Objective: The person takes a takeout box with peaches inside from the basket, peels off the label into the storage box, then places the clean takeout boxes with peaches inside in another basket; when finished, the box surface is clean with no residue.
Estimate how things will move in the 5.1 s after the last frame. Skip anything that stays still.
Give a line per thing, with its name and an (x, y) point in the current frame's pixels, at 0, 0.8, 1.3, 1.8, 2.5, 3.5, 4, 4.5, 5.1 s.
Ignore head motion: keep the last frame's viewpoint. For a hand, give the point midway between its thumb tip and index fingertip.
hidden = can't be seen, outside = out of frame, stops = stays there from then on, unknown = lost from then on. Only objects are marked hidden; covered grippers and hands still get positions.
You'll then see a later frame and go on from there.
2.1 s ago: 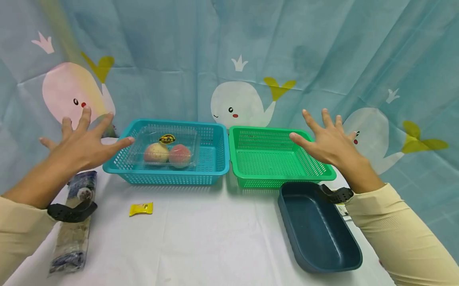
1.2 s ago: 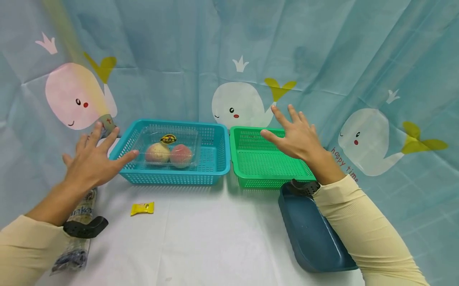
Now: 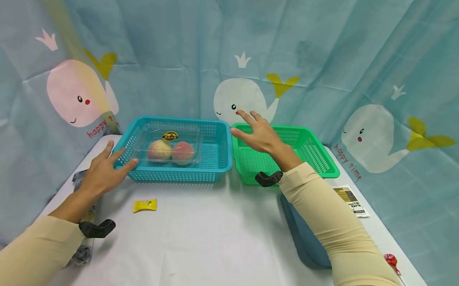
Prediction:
clear plastic takeout box with two peaches: (169, 144) (169, 144) (169, 144) (169, 144) (168, 144) (168, 139) (174, 133) (189, 144) (209, 172)
round black and yellow label sticker: (170, 136) (170, 136) (170, 136) (170, 136) (170, 136) (172, 128) (180, 122) (195, 131) (213, 160)
right hand: (231, 119) (206, 121) (197, 123) (189, 130) (184, 138) (190, 131) (204, 125) (225, 134) (248, 162)

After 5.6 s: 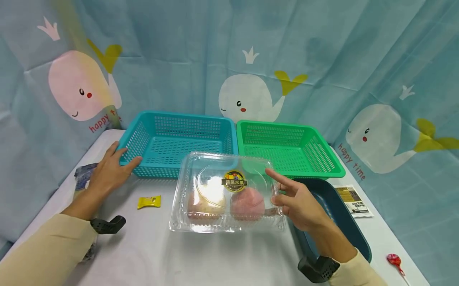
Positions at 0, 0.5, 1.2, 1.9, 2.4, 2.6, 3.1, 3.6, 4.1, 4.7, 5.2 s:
clear plastic takeout box with two peaches: (228, 194) (228, 206) (228, 213) stops
round black and yellow label sticker: (234, 181) (235, 195) (230, 203) stops
right hand: (265, 186) (263, 199) (257, 206) (257, 203) (258, 204) (258, 204) (257, 204) (258, 205) (257, 204) (257, 205) (266, 193)

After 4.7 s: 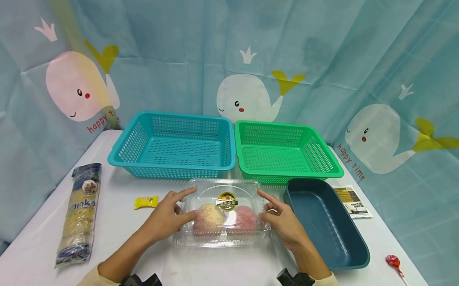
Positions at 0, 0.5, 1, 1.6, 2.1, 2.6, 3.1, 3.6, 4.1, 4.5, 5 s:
round black and yellow label sticker: (227, 202) (227, 202) (227, 202) (227, 202) (227, 202) (226, 202) (234, 194) (261, 194) (292, 198) (305, 207) (311, 214)
right hand: (254, 205) (263, 193) (250, 180) (227, 184) (222, 193) (222, 198) (231, 188) (255, 186) (286, 191) (301, 200) (305, 209)

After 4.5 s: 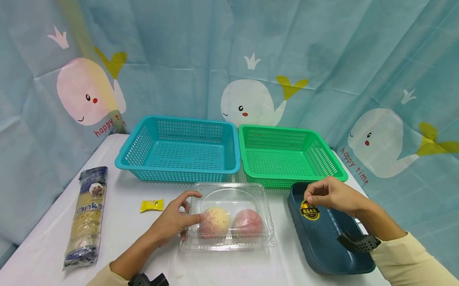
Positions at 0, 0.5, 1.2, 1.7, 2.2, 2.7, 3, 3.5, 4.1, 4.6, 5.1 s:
clear plastic takeout box with two peaches: (229, 217) (229, 217) (229, 217) (228, 217) (229, 217) (229, 217) (229, 217) (229, 216) (228, 217) (228, 217) (241, 190)
round black and yellow label sticker: (310, 211) (316, 218) (312, 223) stops
left hand: (197, 210) (197, 209) (197, 209) (197, 208) (197, 208) (197, 209) (197, 208) (197, 209) (193, 211) (187, 211) (195, 182)
right hand: (305, 204) (310, 213) (307, 217) (307, 217) (312, 203) (327, 178) (335, 166) (339, 161) (331, 171) stops

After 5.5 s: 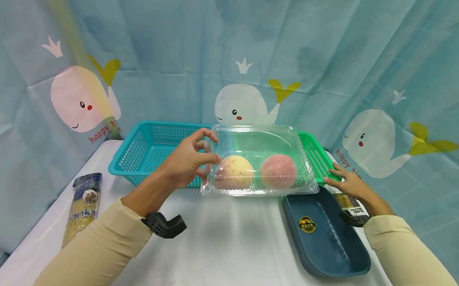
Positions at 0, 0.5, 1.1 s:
clear plastic takeout box with two peaches: (257, 161) (280, 145) (286, 152)
left hand: (215, 151) (250, 134) (262, 141)

